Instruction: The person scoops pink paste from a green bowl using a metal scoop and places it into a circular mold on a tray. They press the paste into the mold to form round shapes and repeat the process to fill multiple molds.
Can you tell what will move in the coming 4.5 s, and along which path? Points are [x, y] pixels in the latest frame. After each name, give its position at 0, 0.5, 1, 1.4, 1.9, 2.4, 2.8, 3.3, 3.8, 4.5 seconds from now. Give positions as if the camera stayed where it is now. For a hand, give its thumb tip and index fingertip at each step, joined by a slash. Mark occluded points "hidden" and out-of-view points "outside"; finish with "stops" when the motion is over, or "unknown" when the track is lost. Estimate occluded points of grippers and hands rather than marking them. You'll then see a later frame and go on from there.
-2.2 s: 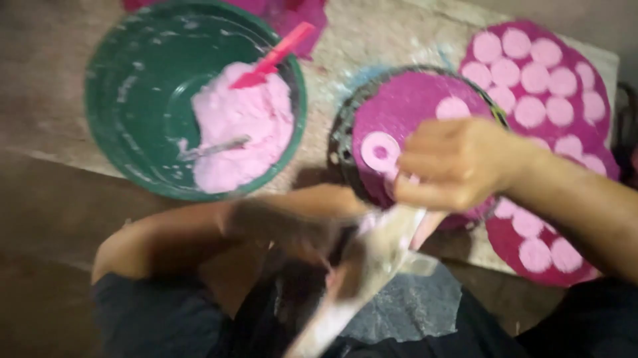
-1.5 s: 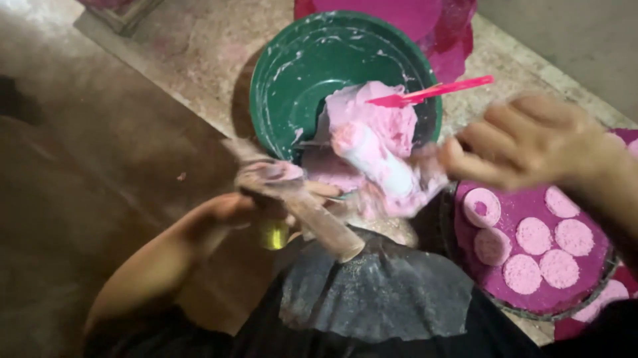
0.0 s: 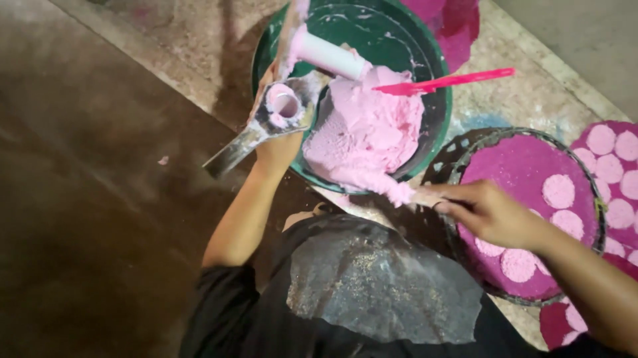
wooden press handle with brass barrel: [282, 107] [342, 138] [342, 130] [328, 134] [295, 91] [312, 82] [264, 37] [416, 200] [390, 205] [422, 195]
wooden press handle with white plunger: [297, 45] [393, 98] [408, 86] [394, 85] [324, 27] outside outside [520, 156] [416, 228] [456, 196]
flat metal scoop: [384, 186] [385, 176] [387, 162] [389, 143] [407, 103] [371, 67] [330, 129] [300, 112] stops
left hand: [313, 101]/[290, 58] [366, 147]/[365, 110] [362, 146]/[368, 103] [352, 139]/[360, 95] [330, 97]/[319, 61] [330, 72]/[316, 28] [297, 42]/[275, 23] [395, 207]/[421, 191] [399, 240]/[413, 214] [410, 101]/[434, 113]
right hand: [435, 206]/[412, 186] [400, 158]/[395, 142] [407, 159]/[405, 145] [459, 171]/[452, 149] [470, 159]/[453, 132] [393, 134]/[391, 106] [372, 158]/[358, 129] [559, 156]/[515, 107] [415, 242]/[433, 207] [470, 231]/[440, 248]

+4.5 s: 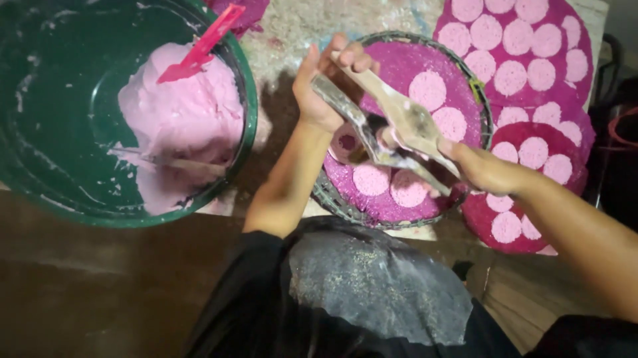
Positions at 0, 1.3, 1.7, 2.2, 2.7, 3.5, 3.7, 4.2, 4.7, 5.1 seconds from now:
wooden press handle with brass barrel: [377, 139] [390, 102] [420, 129] [436, 135] [447, 143] [463, 151] [467, 171] [464, 143] [487, 172] [502, 183]
wooden press handle with white plunger: [411, 121] [427, 114] [454, 154] [462, 165] [469, 174] [479, 187] [472, 209] [465, 177] [492, 211] [505, 223]
thin white ring mold: [348, 144] [348, 144] [333, 129] [326, 118] [326, 73] [351, 153] [355, 145] stops
round woven tray with magenta liner: [399, 129] [399, 129] [399, 129] [399, 129] [376, 116] [373, 114] [369, 112] [351, 89] [368, 121] [380, 119]
left hand: [304, 48]/[338, 48] [322, 145]/[325, 124] [311, 148]/[316, 113] [324, 144]/[323, 75] [290, 65]/[294, 48] [325, 137]/[321, 127] [303, 131]/[279, 109] [280, 129]/[280, 111] [295, 154]/[278, 130] [330, 135]/[328, 130]
right hand: [442, 145]/[423, 174] [438, 139]/[403, 131] [452, 181]/[429, 157] [466, 187]/[439, 166] [467, 197]/[439, 172] [467, 210]/[444, 177] [457, 225]/[441, 180] [456, 195]/[444, 145] [473, 226]/[458, 175] [483, 240]/[468, 186]

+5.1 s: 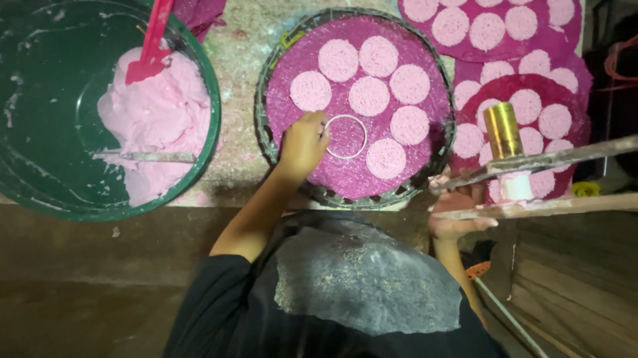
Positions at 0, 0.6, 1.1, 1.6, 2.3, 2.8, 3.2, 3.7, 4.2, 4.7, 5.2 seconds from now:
wooden press handle with brass barrel: [512, 164] [376, 149] [358, 126] [374, 117] [372, 112] [346, 105] [435, 106] [476, 137] [312, 173] [269, 260] [143, 207]
wooden press handle with white plunger: [518, 207] [414, 140] [380, 108] [394, 103] [392, 98] [372, 99] [470, 114] [499, 156] [345, 193] [294, 271] [264, 153]
thin white ring mold: [345, 136] [362, 131] [362, 131] [362, 131] [362, 131] [362, 131] [358, 131] [312, 137] [317, 128] stops
left hand: [327, 130]/[325, 125] [315, 66]/[367, 53] [285, 50]/[302, 62] [312, 44]/[322, 57] [311, 38]/[319, 52] [297, 41]/[319, 49] [358, 158]/[355, 97] [324, 159]/[305, 108] [329, 187]/[323, 141] [267, 251]/[270, 232] [164, 231]/[188, 210]
right hand: [496, 226]/[476, 170] [447, 163]/[414, 180] [410, 120]/[422, 156] [419, 116]/[430, 134] [414, 108]/[427, 138] [403, 116]/[401, 127] [478, 161]/[435, 150] [502, 182]/[464, 159] [370, 216]/[376, 179] [323, 254]/[333, 224] [272, 121]/[270, 99]

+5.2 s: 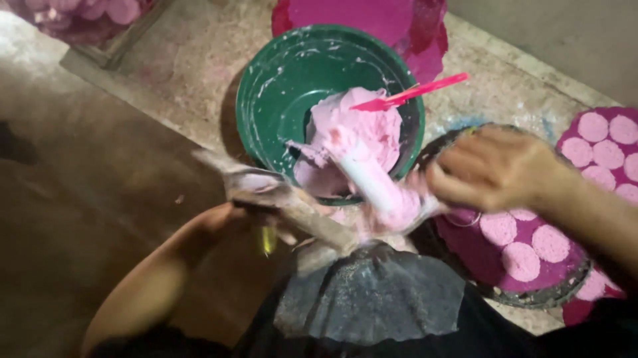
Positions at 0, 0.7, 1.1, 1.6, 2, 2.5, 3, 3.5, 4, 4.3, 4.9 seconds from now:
wooden press handle with brass barrel: [271, 197] [271, 158] [275, 153] [301, 154] [320, 167] [318, 158] [310, 146] [310, 144] [266, 109] [284, 108] [333, 142]
wooden press handle with white plunger: [399, 207] [278, 97] [277, 96] [327, 99] [365, 132] [364, 111] [360, 101] [356, 86] [281, 29] [281, 17] [407, 76]
flat metal scoop: [311, 153] [355, 142] [356, 200] [366, 170] [343, 177] [347, 166] [335, 156] [335, 149] [308, 135] [323, 102] [312, 119]
left hand: [278, 225]/[299, 217] [300, 143]/[268, 117] [301, 140]/[275, 117] [316, 144]/[299, 107] [340, 169]/[336, 134] [337, 156]/[331, 118] [339, 155]/[331, 114] [329, 136]/[322, 92] [292, 98]/[267, 58] [302, 104]/[276, 63] [336, 163]/[348, 136]
right hand: [420, 186]/[431, 170] [399, 161]/[384, 147] [393, 209]/[364, 193] [439, 181]/[421, 173] [379, 186]/[368, 169] [386, 179]/[381, 166] [374, 164]/[368, 152] [375, 167]/[371, 153] [351, 166]/[340, 141] [359, 138]/[352, 118] [428, 108]/[397, 54]

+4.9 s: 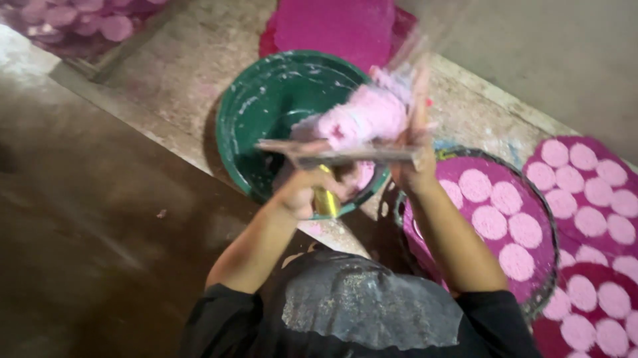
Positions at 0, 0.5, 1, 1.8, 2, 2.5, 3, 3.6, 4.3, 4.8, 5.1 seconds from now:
wooden press handle with brass barrel: [327, 161] [390, 245] [449, 233] [434, 245] [422, 238] [437, 221] [436, 238] [429, 213] [540, 271] [550, 304] [547, 301]
wooden press handle with white plunger: [394, 104] [501, 316] [524, 265] [472, 237] [458, 234] [470, 228] [469, 237] [460, 218] [572, 323] [585, 354] [579, 350]
flat metal scoop: [309, 139] [301, 151] stops
thin white ring mold: [436, 230] [436, 230] [436, 230] [436, 230] [436, 230] [436, 230] [436, 230] [436, 230] [425, 232] [436, 278] [419, 236]
left hand: [330, 180]/[342, 156] [395, 269]/[418, 245] [455, 271]/[492, 234] [402, 171]/[416, 162] [384, 163]/[402, 162] [406, 149]/[423, 156] [400, 162]/[422, 167] [414, 139]/[430, 149] [412, 254]/[413, 202] [414, 303]/[424, 247] [402, 281]/[394, 231]
right hand: [411, 133]/[385, 85] [475, 299]/[499, 260] [565, 315]/[510, 272] [506, 272]/[483, 297] [488, 265]/[468, 300] [491, 259]/[481, 269] [488, 261]/[475, 292] [479, 250]/[461, 251] outside/[523, 293] outside/[532, 331] outside/[526, 323]

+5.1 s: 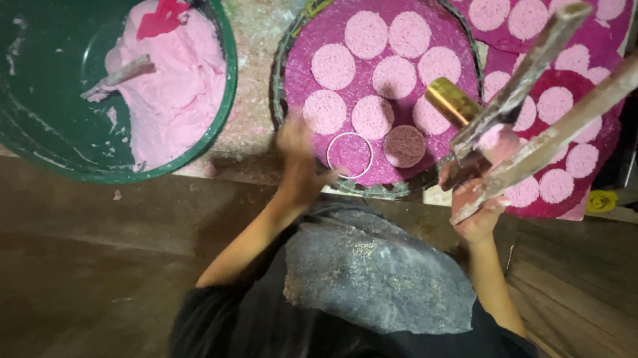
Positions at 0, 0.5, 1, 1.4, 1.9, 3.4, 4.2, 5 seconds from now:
wooden press handle with brass barrel: [483, 129] [376, 96] [322, 112] [325, 104] [308, 104] [455, 29] outside outside
wooden press handle with white plunger: [518, 167] [423, 96] [342, 84] [349, 84] [325, 84] [485, 44] outside outside
thin white ring mold: [350, 155] [350, 155] [350, 155] [350, 155] [350, 155] [330, 117] [259, 156] hidden
left hand: [340, 167]/[310, 120] [286, 77]/[285, 37] [212, 45]/[241, 53] [246, 52]/[260, 58] [218, 37]/[235, 49] [343, 141]/[306, 90] [274, 174]/[256, 129] [293, 81]/[285, 61]
right hand: [508, 207]/[468, 159] [450, 141]/[413, 140] [378, 93]/[400, 123] [377, 93]/[399, 113] [356, 99]/[363, 103] [489, 76]/[447, 68] outside [470, 58]/[476, 57]

